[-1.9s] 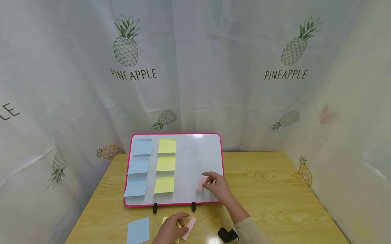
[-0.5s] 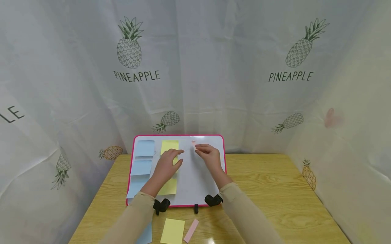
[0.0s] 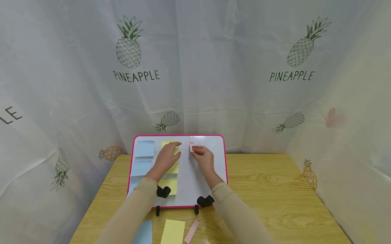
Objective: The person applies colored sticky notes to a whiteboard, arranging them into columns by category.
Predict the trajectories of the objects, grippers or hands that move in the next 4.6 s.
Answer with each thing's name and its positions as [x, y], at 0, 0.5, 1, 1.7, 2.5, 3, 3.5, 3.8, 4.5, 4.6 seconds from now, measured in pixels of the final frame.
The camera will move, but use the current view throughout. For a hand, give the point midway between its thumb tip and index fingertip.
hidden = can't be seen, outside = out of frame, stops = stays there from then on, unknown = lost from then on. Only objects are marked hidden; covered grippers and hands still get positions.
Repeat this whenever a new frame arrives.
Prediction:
left hand: [181, 150] [189, 149] [192, 149] [192, 149] [194, 151] [195, 155] [196, 163] [195, 169] [193, 189] [193, 194]
right hand: [191, 152] [191, 153] [191, 155] [193, 159] [204, 163] [204, 167] [204, 174] [204, 179] [201, 197] [202, 200]

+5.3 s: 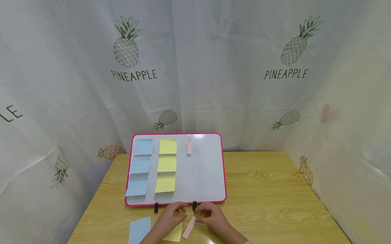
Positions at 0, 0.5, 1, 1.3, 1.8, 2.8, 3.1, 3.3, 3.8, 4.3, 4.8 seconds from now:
left hand: [188, 216] [188, 233] [188, 235] [188, 235] [188, 235] [189, 234] stops
right hand: [196, 219] [195, 228] [194, 228] [194, 229] [193, 228] [193, 226] [193, 223] [194, 222] [195, 219] [195, 219] [195, 215]

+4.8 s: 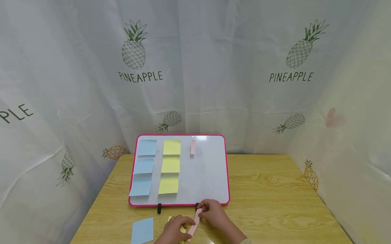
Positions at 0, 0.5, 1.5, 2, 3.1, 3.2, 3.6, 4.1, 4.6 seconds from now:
narrow pink sticky note: [198, 216] [199, 212] [200, 207] [203, 198] [196, 167] [195, 166] [193, 162] [192, 164] [192, 165]
left hand: [194, 235] [195, 235] [195, 235] [195, 235] [188, 192] [187, 185] [186, 167] [189, 165] [190, 167]
right hand: [199, 216] [201, 212] [201, 206] [204, 197] [200, 171] [198, 170] [194, 167] [192, 169] [192, 171]

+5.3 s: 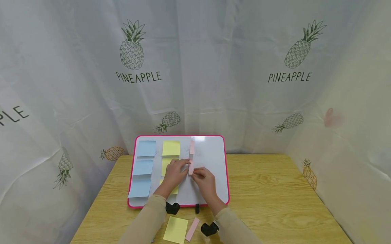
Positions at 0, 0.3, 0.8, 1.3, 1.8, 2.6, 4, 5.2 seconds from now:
left hand: [190, 168] [191, 169] [192, 169] [194, 169] [196, 171] [192, 190] [190, 238] [191, 239]
right hand: [192, 176] [197, 178] [201, 183] [204, 190] [204, 196] [202, 206] [197, 227] [197, 229]

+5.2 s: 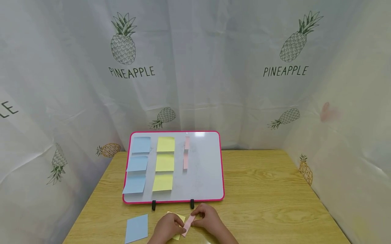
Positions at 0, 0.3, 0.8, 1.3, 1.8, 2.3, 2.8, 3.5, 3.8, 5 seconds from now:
narrow pink sticky note: hidden hidden [188, 223] [188, 221] [188, 213] [193, 211] [192, 213] [193, 213] [193, 212] [197, 198]
yellow sticky note pad: [177, 224] [177, 224] [177, 224] [177, 224] [176, 223] [175, 222] [175, 223] [170, 218] stops
right hand: [191, 224] [191, 225] [190, 225] [190, 222] [190, 220] [193, 216] [193, 216] [196, 214] [196, 211] [199, 197]

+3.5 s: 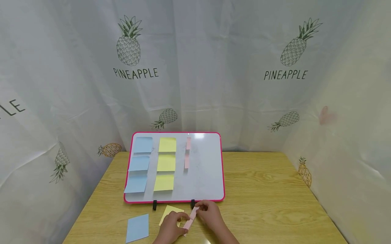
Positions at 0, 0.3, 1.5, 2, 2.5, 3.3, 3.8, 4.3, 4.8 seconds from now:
narrow pink sticky note: [194, 213] [194, 212] [198, 198] [199, 188] [190, 180] [186, 178] [185, 181] stops
left hand: [189, 229] [189, 229] [190, 230] [190, 228] [182, 203] [180, 182] [183, 183] [185, 183] [186, 185]
right hand: [197, 214] [197, 211] [200, 197] [201, 187] [195, 183] [187, 188] [186, 190] stops

